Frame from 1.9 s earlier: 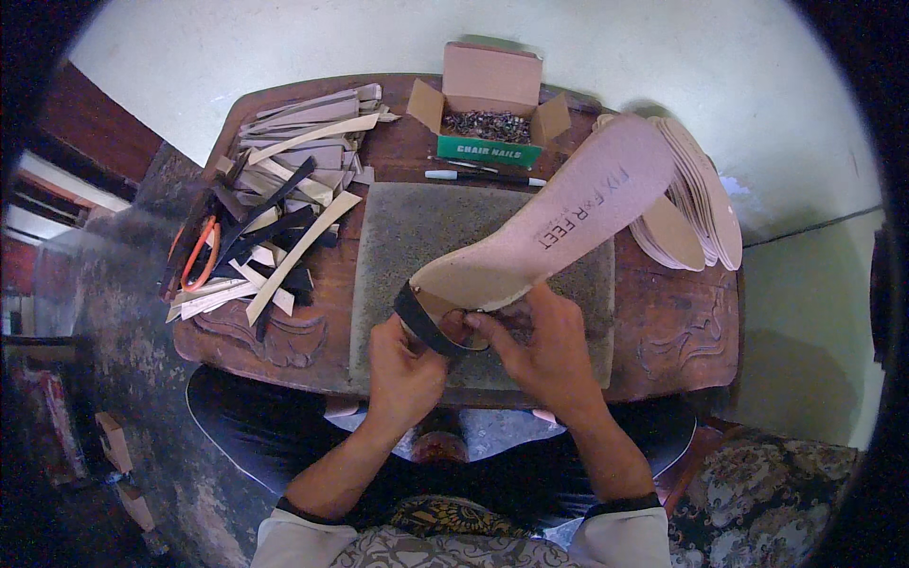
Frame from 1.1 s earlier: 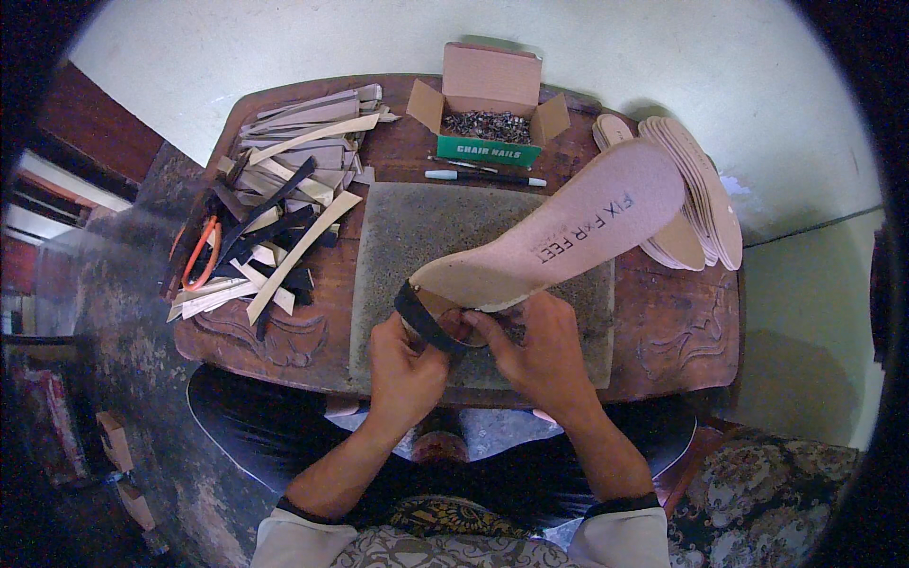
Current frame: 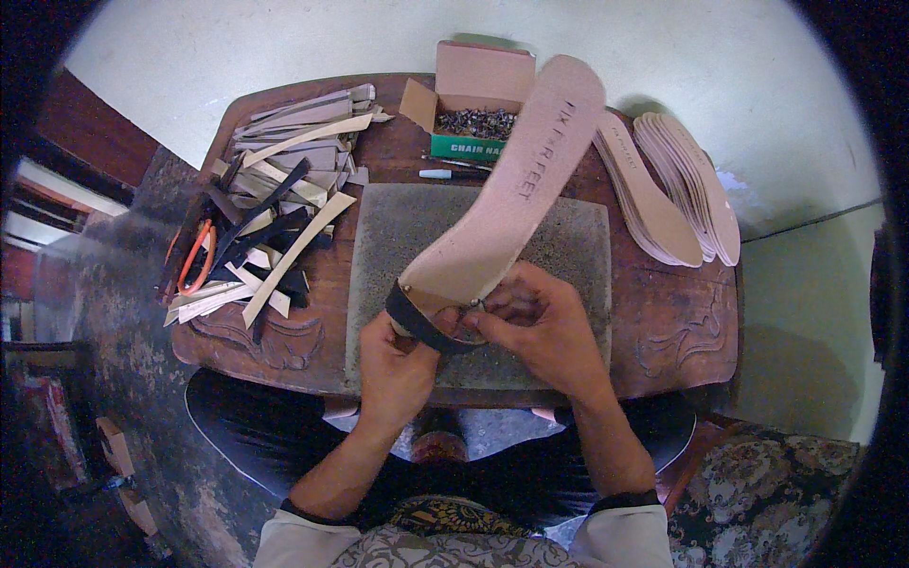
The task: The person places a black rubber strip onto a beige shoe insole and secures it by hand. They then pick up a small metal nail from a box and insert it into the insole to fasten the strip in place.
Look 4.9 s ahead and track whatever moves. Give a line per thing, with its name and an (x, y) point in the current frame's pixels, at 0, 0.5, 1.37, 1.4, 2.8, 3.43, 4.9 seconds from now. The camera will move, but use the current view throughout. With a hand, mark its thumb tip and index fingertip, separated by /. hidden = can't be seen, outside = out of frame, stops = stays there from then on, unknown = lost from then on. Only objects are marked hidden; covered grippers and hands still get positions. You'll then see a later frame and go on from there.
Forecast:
beige shoe insole: (503, 216) (508, 218) (511, 219) (511, 219) (530, 231) (527, 234) (506, 246)
black rubber strip: (418, 324) (412, 324) (413, 325) (413, 325) (420, 334) (453, 300) (486, 272)
left hand: (453, 316)/(447, 295) (451, 312)/(445, 298) (447, 313)/(444, 302) (447, 313)/(444, 302) (451, 326)/(450, 308) (446, 318)/(445, 298) (432, 292)/(435, 277)
right hand: (473, 321)/(478, 291) (468, 319)/(482, 297) (468, 321)/(472, 281) (467, 321)/(471, 281) (473, 329)/(469, 292) (482, 314)/(499, 248) (536, 291)/(543, 254)

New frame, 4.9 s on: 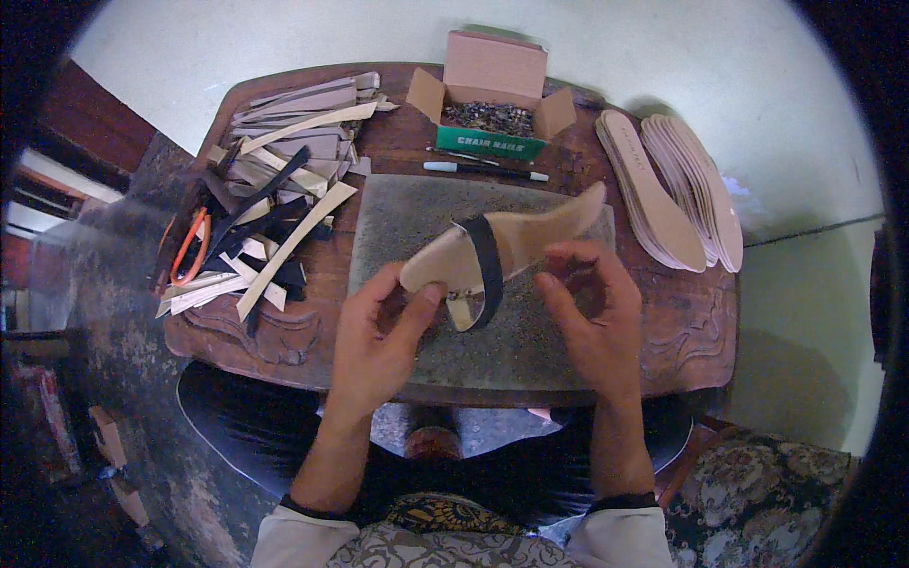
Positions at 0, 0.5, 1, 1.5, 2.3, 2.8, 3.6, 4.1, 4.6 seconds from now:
beige shoe insole: (511, 244) (545, 246) (495, 305) (470, 332) (448, 329) stops
black rubber strip: (490, 270) (542, 281) (515, 284) (546, 305) (529, 306) (528, 307) (528, 309) (531, 312) (521, 300)
left hand: (435, 289)/(437, 273) (450, 287)/(451, 232) (470, 290)/(470, 264) (497, 294)/(495, 277) (485, 282)/(480, 271) (482, 283)/(480, 272) (478, 283)/(476, 274) stops
right hand: (540, 290)/(548, 253) (572, 268)/(594, 226) (604, 276)/(629, 218) (541, 284)/(533, 263) (516, 281)/(507, 263) (514, 279)/(510, 270) (512, 278)/(510, 274) (513, 280)/(506, 275) (511, 280)/(505, 261)

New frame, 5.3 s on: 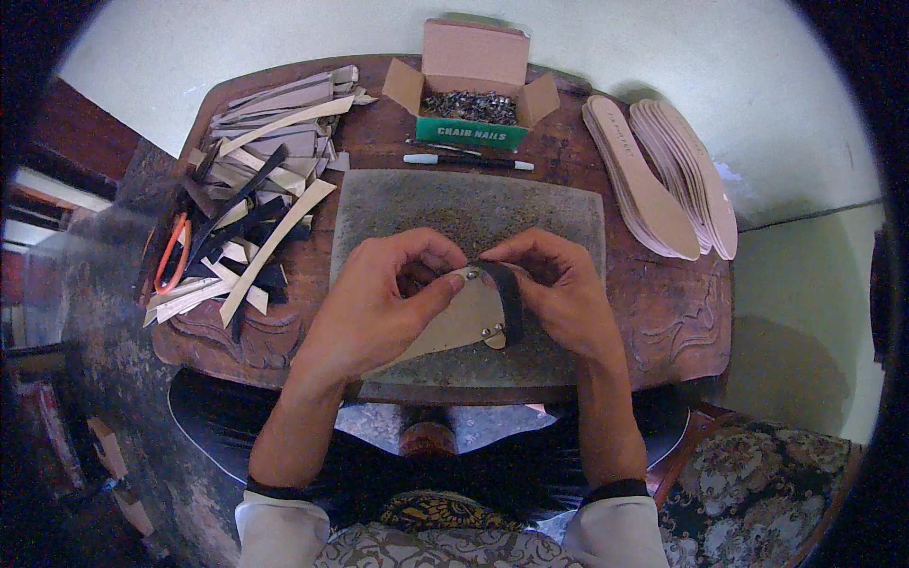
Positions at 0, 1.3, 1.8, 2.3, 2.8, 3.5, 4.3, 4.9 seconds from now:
beige shoe insole: (438, 329) (438, 243) (424, 251) (416, 252) (415, 257) (424, 259) (441, 321) (439, 330)
black rubber strip: (510, 300) (496, 273) (485, 277) (488, 273) (489, 272) (485, 269) (507, 277) (494, 272)
left hand: (459, 282)/(459, 270) (462, 296)/(476, 266) (468, 276)/(471, 259) (474, 276)/(475, 255) (474, 279)/(480, 260) (461, 252)/(447, 220) (470, 292)/(457, 216) (474, 283)/(470, 258)
right hand: (502, 278)/(486, 255) (513, 280)/(508, 271) (497, 287)/(500, 263) (500, 284)/(507, 267) (496, 287)/(504, 271) (496, 277)/(504, 268) (512, 280)/(519, 260) (498, 281)/(513, 249)

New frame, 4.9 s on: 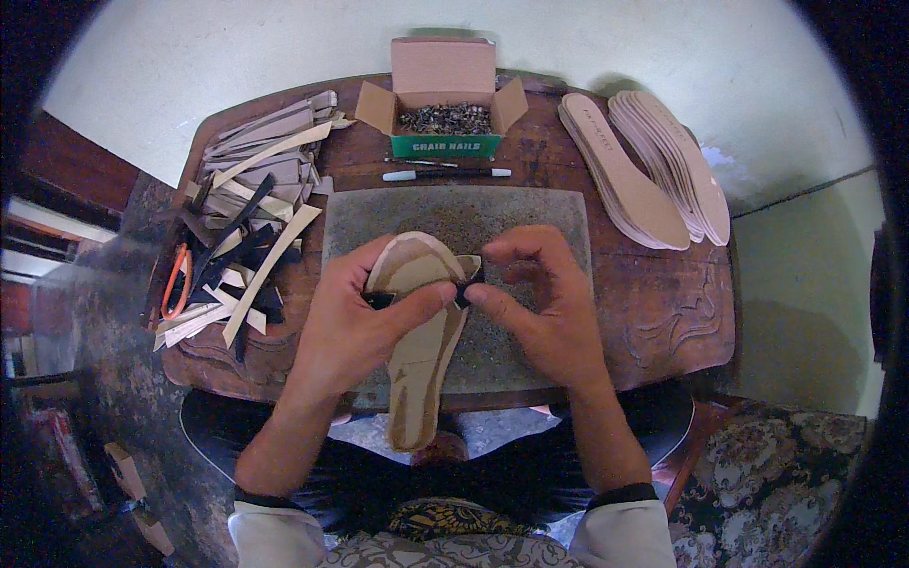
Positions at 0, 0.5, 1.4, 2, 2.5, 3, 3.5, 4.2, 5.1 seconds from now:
beige shoe insole: (422, 341) (383, 302) (453, 303) (443, 350) (431, 357) (426, 346) (425, 351) (428, 358) (428, 343)
black rubber strip: (472, 281) (437, 205) (486, 317) (480, 330) (473, 333) (461, 324) (466, 326) (473, 333) (478, 312)
left hand: (451, 293)/(447, 270) (402, 315)/(382, 271) (438, 298)/(457, 234) (454, 309)/(460, 274) (447, 313)/(445, 286) (438, 300)/(432, 286) (439, 302)/(427, 295) (441, 305)/(437, 289) (434, 303)/(439, 280)
right hand: (478, 289)/(490, 257) (500, 294)/(509, 255) (516, 301)/(507, 268) (492, 292)/(484, 279) (482, 294)/(477, 300) (478, 297)/(481, 276) (482, 307)/(479, 288) (485, 318)/(483, 297) (485, 300)/(479, 279)

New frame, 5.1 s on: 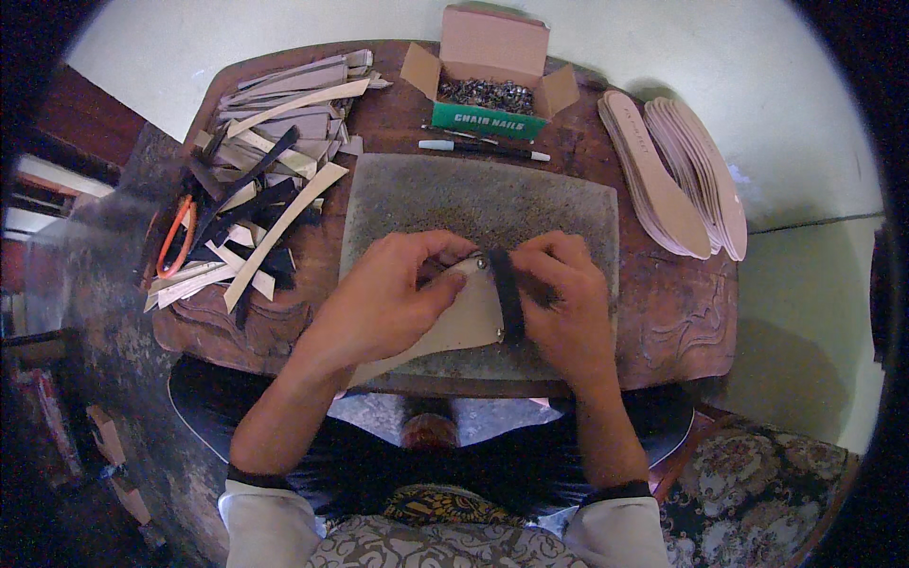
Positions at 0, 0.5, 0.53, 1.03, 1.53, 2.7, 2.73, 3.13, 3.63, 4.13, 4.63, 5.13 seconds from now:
left hand: (462, 282)/(468, 258) (462, 290)/(479, 257) (462, 289)/(479, 257) (463, 271)/(471, 256) (472, 259)/(477, 251) (475, 266)/(479, 257) (476, 265)/(481, 255) (479, 267)/(479, 259) (472, 263)/(476, 257) (473, 268)/(477, 261) stops

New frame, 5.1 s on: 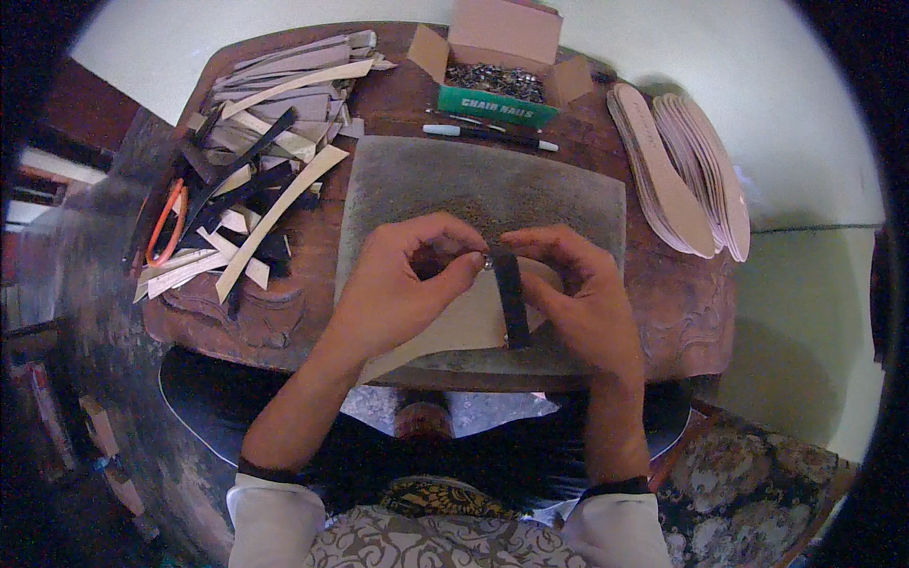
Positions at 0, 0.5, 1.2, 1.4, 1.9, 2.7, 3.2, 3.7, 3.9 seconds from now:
beige shoe insole: (457, 322) (461, 323) (459, 320) (458, 319) (421, 288) (440, 304) (461, 321) (460, 311) (468, 306)
black rubber strip: (511, 298) (506, 304) (508, 303) (508, 303) (441, 269) (467, 282) (485, 302) (505, 289) (531, 280)
small metal nail: hidden hidden hidden hidden (512, 264) (536, 230) (567, 225) (563, 225) (546, 238)
left hand: (479, 263)/(480, 254) (481, 272)/(483, 256) (473, 265)/(483, 252) (475, 265)/(482, 253) (410, 232)/(420, 198) (440, 248)/(456, 225) (461, 271)/(476, 245) (469, 262)/(479, 240) (488, 252)/(492, 239)
right hand: (516, 278)/(513, 246) (523, 285)/(501, 246) (520, 301)/(502, 279) (522, 302)/(503, 272) (557, 269)/(553, 245) (546, 246)/(551, 236) (569, 234)/(571, 228) (574, 238)/(569, 221) (560, 254)/(555, 238)

